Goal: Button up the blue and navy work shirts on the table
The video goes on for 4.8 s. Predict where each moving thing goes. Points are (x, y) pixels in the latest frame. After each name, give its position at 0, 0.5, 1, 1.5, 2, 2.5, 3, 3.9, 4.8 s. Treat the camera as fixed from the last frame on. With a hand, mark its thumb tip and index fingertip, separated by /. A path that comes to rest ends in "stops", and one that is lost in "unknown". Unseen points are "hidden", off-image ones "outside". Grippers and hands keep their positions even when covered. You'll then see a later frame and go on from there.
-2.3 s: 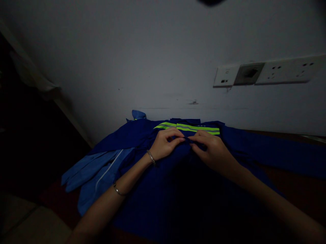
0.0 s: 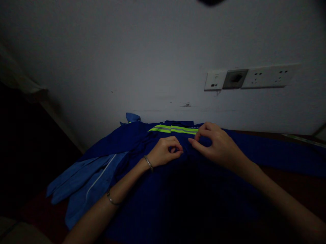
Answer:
navy work shirt with neon stripes: (179, 175) (179, 175) (180, 175) (180, 180) (180, 180) (173, 176) (168, 173) (166, 176) (179, 166)
left hand: (182, 152)/(182, 154) (182, 153)/(183, 155) (180, 150)/(180, 152) (185, 161)/(189, 154) (110, 136)/(111, 138) unknown
right hand: (192, 140)/(197, 143) (189, 147)/(192, 151) (200, 137)/(201, 142) (188, 154)/(186, 158) (172, 185)/(173, 189) (172, 182)/(164, 182) (175, 182)/(168, 184) (179, 190)/(173, 171) (221, 185)/(209, 172)

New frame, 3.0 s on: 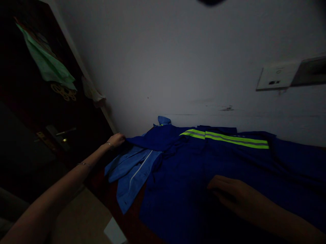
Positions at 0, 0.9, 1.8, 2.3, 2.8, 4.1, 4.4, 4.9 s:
navy work shirt with neon stripes: (206, 182) (208, 184) (221, 178) (221, 178) (215, 158) (219, 173) (216, 173) (222, 176)
left hand: (125, 138)/(127, 138) (148, 123)/(148, 125) (193, 114)/(194, 114) (195, 122)/(195, 121) (203, 126)/(203, 125) (197, 181)/(196, 180) (202, 162)/(205, 163) (217, 138)/(216, 137)
right hand: (217, 193)/(207, 194) (222, 204)/(211, 181) (295, 219)/(270, 196) (297, 178)/(276, 170) (255, 142)/(246, 141) (240, 129)/(237, 119) (237, 130)/(231, 125) (255, 116)/(245, 118)

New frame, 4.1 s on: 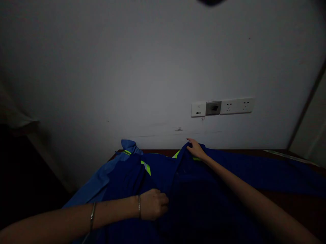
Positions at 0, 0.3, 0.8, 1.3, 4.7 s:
navy work shirt with neon stripes: (178, 197) (177, 197) (180, 201) (179, 209) (108, 205)
left hand: (163, 213)/(162, 212) (165, 188)/(168, 188) (174, 161)/(174, 159) (165, 120)/(164, 120) (173, 152)/(173, 149)
right hand: (189, 147)/(186, 139) (187, 148)/(183, 145) (193, 140)/(189, 140) (182, 123)/(182, 121) (204, 182)/(201, 175)

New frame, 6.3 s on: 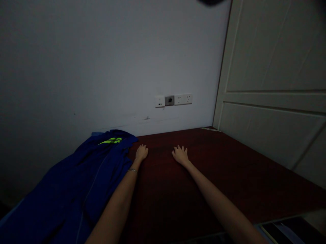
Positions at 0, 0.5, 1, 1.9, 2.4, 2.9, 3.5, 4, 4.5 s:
navy work shirt with neon stripes: (84, 186) (84, 186) (84, 186) (84, 186) (103, 173) (103, 171) (101, 166) (92, 153) (78, 141)
left hand: (147, 149)/(146, 146) (147, 149)/(146, 146) (148, 150)/(147, 148) (106, 131)/(104, 130) (110, 136)/(109, 134) (109, 135)/(110, 136) (108, 128)/(109, 129) (98, 110)/(100, 112) (90, 86)/(92, 87)
right hand: (173, 151)/(175, 148) (173, 152)/(175, 148) (173, 152)/(175, 148) (144, 141)/(142, 141) (143, 143)/(141, 143) (140, 140)/(140, 136) (132, 138)/(133, 137) (122, 118)/(122, 120) (112, 108)/(113, 108)

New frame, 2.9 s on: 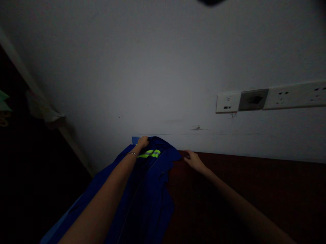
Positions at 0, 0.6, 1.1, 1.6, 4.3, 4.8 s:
navy work shirt with neon stripes: (139, 191) (136, 190) (120, 196) outside hidden (210, 176)
left hand: (148, 142)/(148, 142) (146, 134)/(148, 135) (136, 116)/(138, 118) (123, 86)/(127, 87) outside unknown
right hand: (185, 158)/(184, 151) (173, 153)/(175, 152) (163, 129)/(163, 130) (151, 119)/(152, 118) unknown

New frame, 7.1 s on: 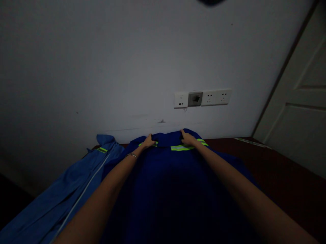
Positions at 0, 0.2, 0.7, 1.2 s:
navy work shirt with neon stripes: (171, 186) (171, 196) (173, 224) (164, 209)
light blue work shirt: (69, 193) (69, 193) (69, 193) outside
left hand: (156, 143)/(153, 136) (147, 142)/(146, 135) (124, 153)/(124, 149) (85, 158)/(84, 155)
right hand: (183, 140)/(181, 131) (191, 142)/(188, 133) (198, 162)/(196, 153) (137, 168)/(132, 157)

